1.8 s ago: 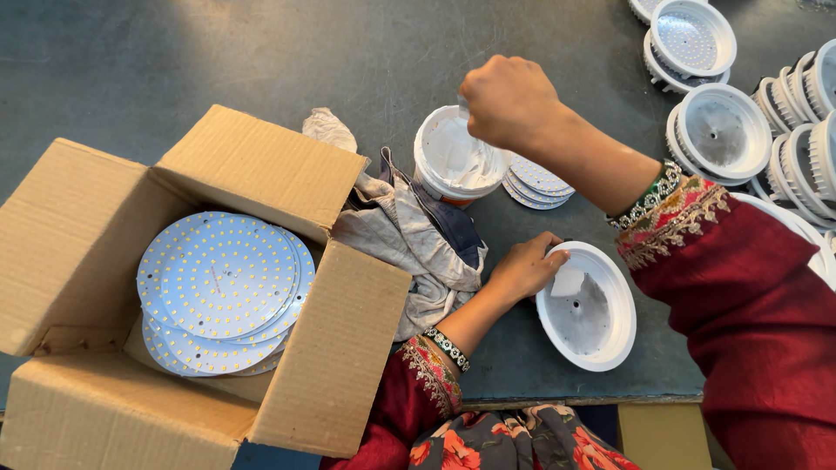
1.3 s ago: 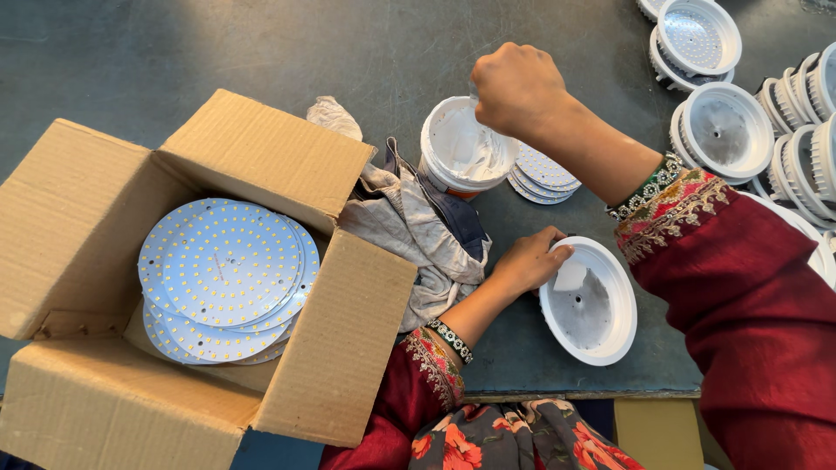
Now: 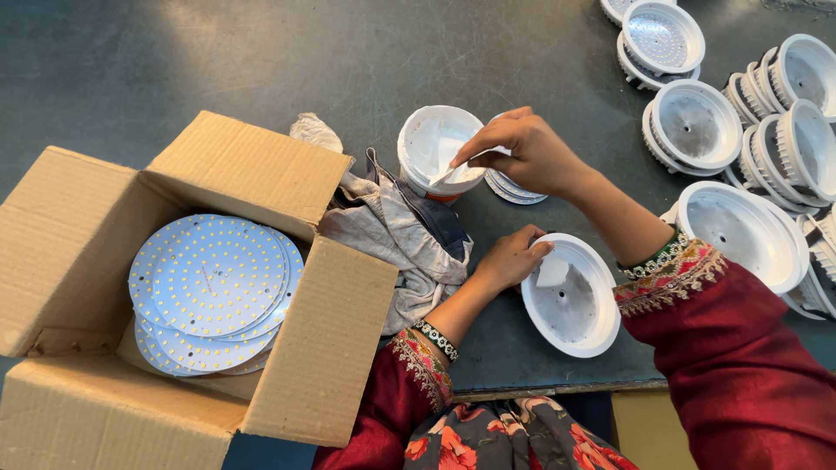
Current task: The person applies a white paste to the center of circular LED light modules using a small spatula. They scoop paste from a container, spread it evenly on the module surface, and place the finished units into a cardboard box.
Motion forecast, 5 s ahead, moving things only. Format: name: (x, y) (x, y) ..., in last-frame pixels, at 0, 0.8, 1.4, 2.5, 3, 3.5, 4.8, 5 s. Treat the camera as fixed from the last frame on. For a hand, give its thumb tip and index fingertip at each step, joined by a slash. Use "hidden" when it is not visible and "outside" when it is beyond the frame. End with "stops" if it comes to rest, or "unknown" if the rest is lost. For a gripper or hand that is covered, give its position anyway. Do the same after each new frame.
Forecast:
small metal spatula: (451, 171) (504, 101) (624, 284) (596, 316) (581, 285) (586, 274) (560, 264) (546, 280)
right hand: (472, 167)/(459, 163) (516, 92)/(510, 90) (637, 292)/(616, 275) (620, 331)/(597, 315) (598, 297)/(583, 287) (599, 287)/(591, 275) (571, 276)/(558, 265) (562, 289)/(548, 279)

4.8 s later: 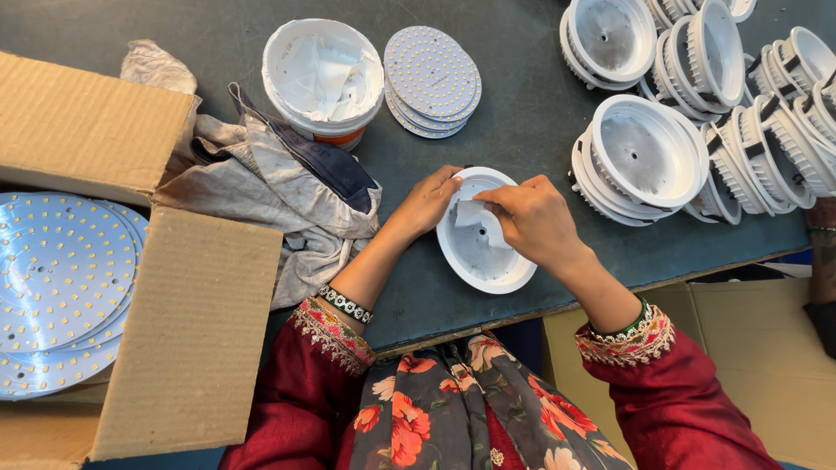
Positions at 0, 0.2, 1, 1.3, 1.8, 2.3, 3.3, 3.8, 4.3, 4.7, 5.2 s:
small metal spatula: (479, 200) (465, 218) (525, 251) (534, 218) (555, 219) (522, 206) (534, 251) (581, 247) (578, 260) (577, 255) (591, 250)
white round lamp housing: (486, 230) (485, 229) (483, 230) (482, 209) (528, 251) (513, 244) (510, 240) (517, 247) stops
round LED board: (430, 72) (430, 72) (430, 72) (430, 72) (430, 72) (430, 72) (430, 72) (430, 72) (430, 72) (444, 81) (486, 164)
left hand: (458, 179)/(466, 176) (457, 179)/(466, 177) (452, 180)/(460, 177) (440, 195)/(431, 168) (503, 224)/(487, 208) (483, 205)/(484, 193) (477, 203)/(478, 195) (483, 197)/(473, 169) (480, 117)/(450, 33) (483, 132)/(462, 44) (430, 126)/(489, 94)
right hand: (491, 211)/(477, 201) (482, 227)/(467, 217) (556, 256)/(532, 257) (555, 228)/(544, 214) (572, 231)/(563, 216) (534, 220)/(524, 205) (554, 265)/(532, 251) (580, 252)/(581, 240) (581, 266)/(581, 251) (583, 262)/(582, 248) (596, 256)/(592, 237)

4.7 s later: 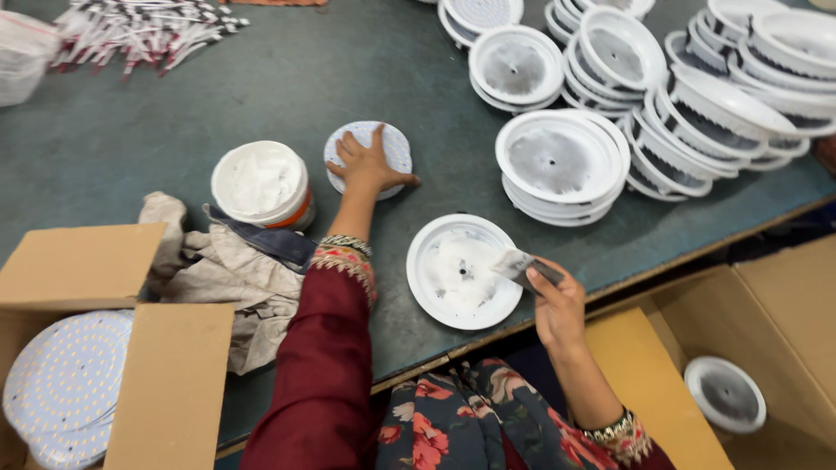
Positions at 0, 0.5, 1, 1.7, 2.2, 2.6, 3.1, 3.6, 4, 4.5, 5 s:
small metal spatula: (526, 268) (511, 263) (378, 259) (403, 252) (401, 253) (392, 254) (404, 246) (411, 279) (405, 289) (388, 210) (392, 204)
round LED board: (367, 158) (372, 220) (374, 237) (386, 240) (389, 243) (390, 243) (387, 244) (383, 241) (378, 239) (386, 242) (360, 232)
left hand: (417, 185)/(378, 124) (307, 208)/(366, 165) (315, 225)/(368, 189) (339, 224)/(386, 187) (346, 223)/(389, 192) (348, 222)/(390, 194) (342, 223)/(386, 195) (335, 222)/(375, 194) (326, 227)/(367, 195) (349, 243)/(385, 187) (314, 228)/(354, 182)
right hand: (532, 273)/(530, 260) (515, 267)/(511, 250) (401, 276)/(380, 263) (440, 266)/(414, 254) (434, 263)/(412, 253) (422, 266)/(403, 257) (434, 256)/(414, 248) (435, 289)/(419, 280) (432, 299)/(415, 291) (410, 224)/(397, 210) (409, 209)/(387, 196)

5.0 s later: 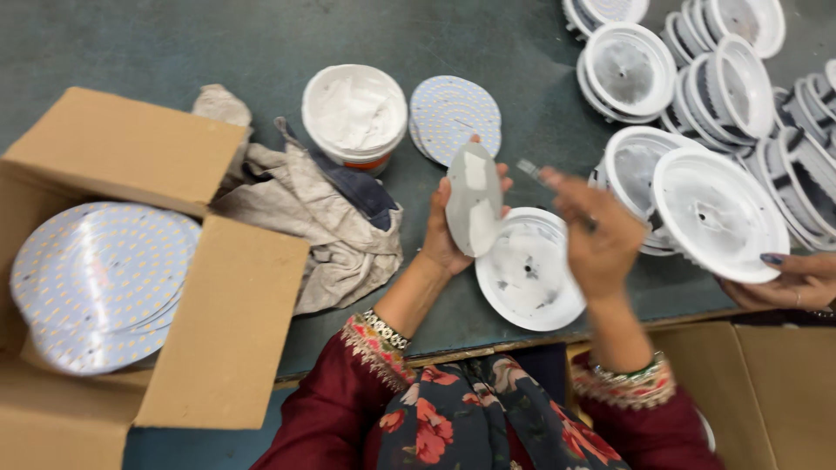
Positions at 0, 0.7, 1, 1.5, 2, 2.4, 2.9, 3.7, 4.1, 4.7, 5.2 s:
small metal spatula: (549, 185) (462, 155) (428, 143) (377, 125) (435, 78) (484, 98) (531, 170) (489, 180) (533, 170) (507, 173) (477, 182)
round LED board: (474, 200) (488, 193) (488, 197) (491, 204) (487, 197) (481, 196) (483, 197) (482, 195) (483, 197) (482, 193) (472, 190)
left hand: (436, 181)/(474, 141) (444, 163)/(499, 148) (445, 166)/(498, 148) (448, 170)/(508, 164) (440, 167)/(508, 160) (431, 169)/(491, 146) (471, 227)/(487, 134) (462, 216)/(483, 134) (471, 222)/(484, 135) (470, 216)/(476, 133) (435, 204)/(473, 138)
right hand: (561, 196)/(554, 175) (380, 105)/(381, 104) (416, 90)/(403, 92) (389, 127)/(371, 118) (436, 83)/(429, 72) (496, 105)/(484, 86) (536, 173)/(533, 156) (512, 204)/(505, 185) (534, 172)/(532, 156) (512, 182)/(508, 161) (491, 210)/(485, 188)

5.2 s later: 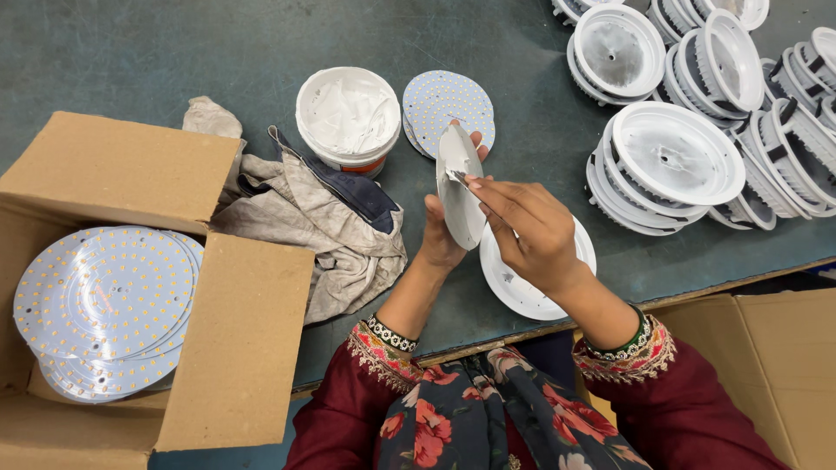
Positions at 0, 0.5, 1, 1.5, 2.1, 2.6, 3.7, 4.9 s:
small metal spatula: (465, 179) (447, 200) (478, 221) (473, 159) (453, 182) (462, 209) (506, 175) (481, 154)
round LED board: (460, 187) (450, 183) (445, 182) (452, 184) (443, 180) (433, 178) (440, 181) (448, 182)
left hand: (424, 205)/(455, 133) (407, 191)/(443, 135) (396, 179)/(439, 132) (398, 177)/(454, 126) (386, 173)/(447, 127) (377, 171)/(429, 127) (401, 197)/(433, 118) (396, 177)/(450, 119)
right hand: (482, 206)/(475, 184) (471, 227)/(458, 207) (499, 237)/(483, 219) (489, 171)/(475, 157) (475, 191)/(460, 176) (493, 222)/(472, 211) (512, 178)/(510, 162) (505, 173)/(497, 155)

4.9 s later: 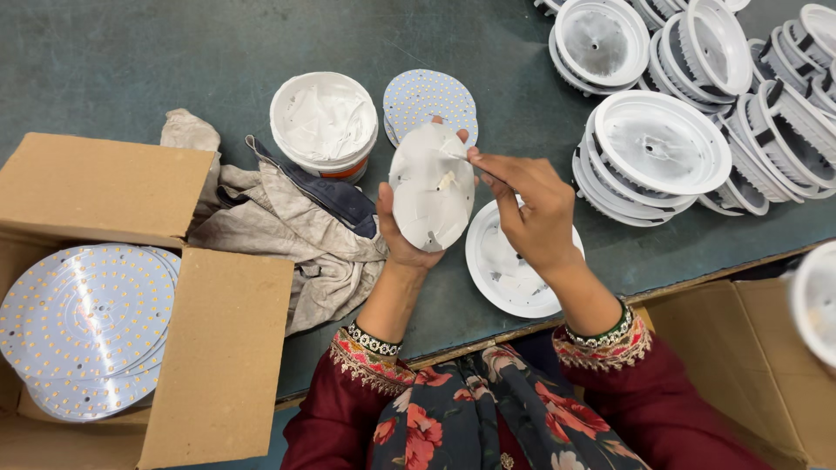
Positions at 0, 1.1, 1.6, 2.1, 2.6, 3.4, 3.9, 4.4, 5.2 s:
small metal spatula: (464, 157) (459, 170) (469, 192) (472, 207) (651, 232) (603, 280) (588, 244) (593, 250) (602, 261)
white round lamp housing: (524, 256) (524, 256) (524, 256) (524, 256) (524, 256) (523, 245) outside outside outside
round LED board: (432, 187) (432, 191) (436, 192) (429, 193) (590, 240) (561, 250) outside outside outside
nested white round lamp housings: (662, 142) (662, 142) (662, 142) (662, 142) (662, 142) (662, 142) (662, 142) (662, 142) (540, 193)
left hand: (377, 186)/(434, 122) (369, 173)/(435, 130) (373, 175)/(440, 131) (367, 173)/(424, 129) (534, 235)/(530, 164) (469, 214)/(458, 203) (505, 6)/(485, 4) outside (521, 141)/(530, 126)
right hand: (489, 175)/(480, 158) (486, 188)/(474, 170) (495, 206)/(480, 195) (502, 214)/(483, 205) (663, 239)/(659, 226) (634, 277)/(625, 266) (614, 244)/(604, 242) (665, 241)/(659, 235) (624, 262)/(618, 256)

